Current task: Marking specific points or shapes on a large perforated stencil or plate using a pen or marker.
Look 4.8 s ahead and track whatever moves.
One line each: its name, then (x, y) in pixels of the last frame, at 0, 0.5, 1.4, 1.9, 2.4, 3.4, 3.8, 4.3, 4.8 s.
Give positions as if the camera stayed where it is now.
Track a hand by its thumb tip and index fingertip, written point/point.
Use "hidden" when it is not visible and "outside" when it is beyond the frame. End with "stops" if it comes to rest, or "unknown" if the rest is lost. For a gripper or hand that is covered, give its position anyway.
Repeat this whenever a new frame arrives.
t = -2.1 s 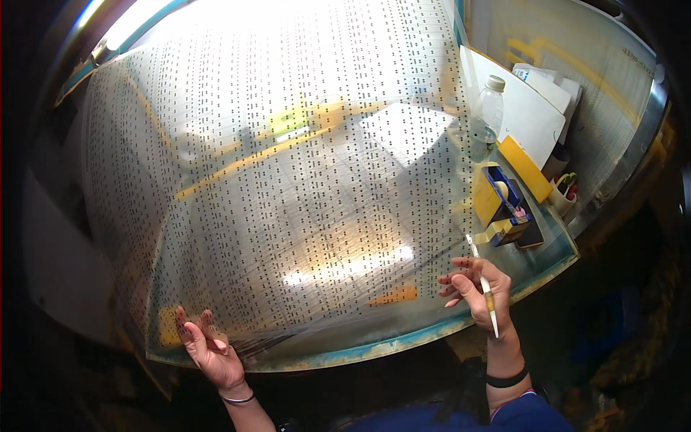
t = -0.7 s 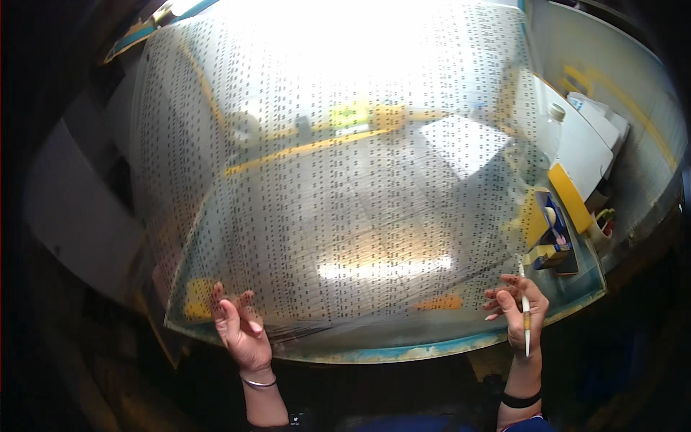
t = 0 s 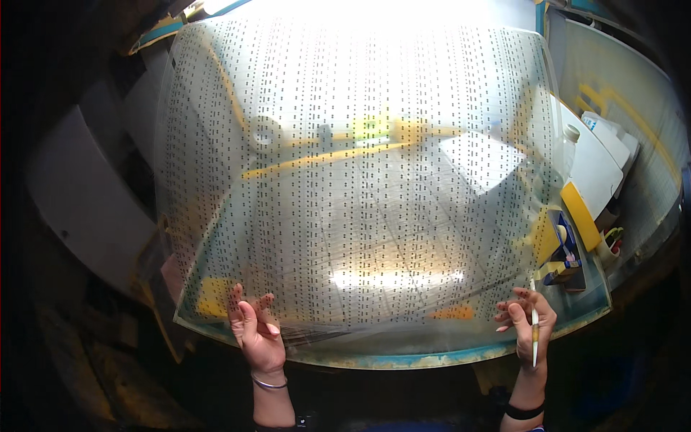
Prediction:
large transparent sheet with black pattern: (362, 167) (362, 163) (350, 170) (336, 175) (339, 170) (348, 163) (358, 158) (374, 147) (376, 145)
left hand: (236, 305)/(233, 283) (238, 305)/(236, 284) (243, 307)/(239, 283) (250, 305)/(241, 277) (250, 308)/(239, 279) (246, 310)/(236, 285) (241, 307)/(231, 284) stops
right hand: (512, 303)/(512, 290) (512, 302)/(513, 289) (518, 296)/(519, 285) (526, 291)/(527, 278) (524, 293)/(526, 279) (518, 297)/(518, 287) (515, 302)/(516, 290) (510, 305)/(508, 291) (512, 305)/(510, 292)

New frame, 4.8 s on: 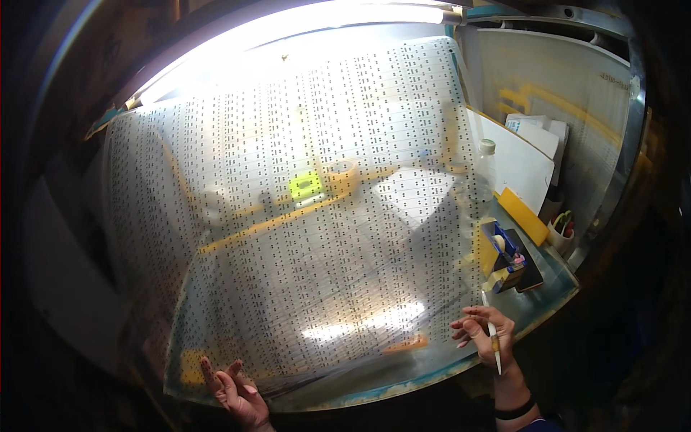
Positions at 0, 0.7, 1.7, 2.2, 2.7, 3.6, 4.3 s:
large transparent sheet with black pattern: (302, 212) (296, 223) (292, 231) (290, 229) (289, 228) (284, 234) (275, 240)
white pen with tan grip: (493, 335) (497, 332) (501, 333) (502, 332) (499, 333) (506, 326) (509, 323)
left hand: (216, 375)/(203, 355) (218, 376)/(202, 355) (220, 377)/(204, 353) (221, 376)/(205, 354) (220, 375)/(204, 353) (222, 374)/(207, 352) (231, 373)/(213, 350)
right hand: (466, 321)/(462, 310) (470, 319)/(469, 307) (473, 316)/(473, 303) (475, 315)/(474, 302) (472, 316)/(472, 303) (478, 311)/(478, 297) (483, 304)/(483, 290)

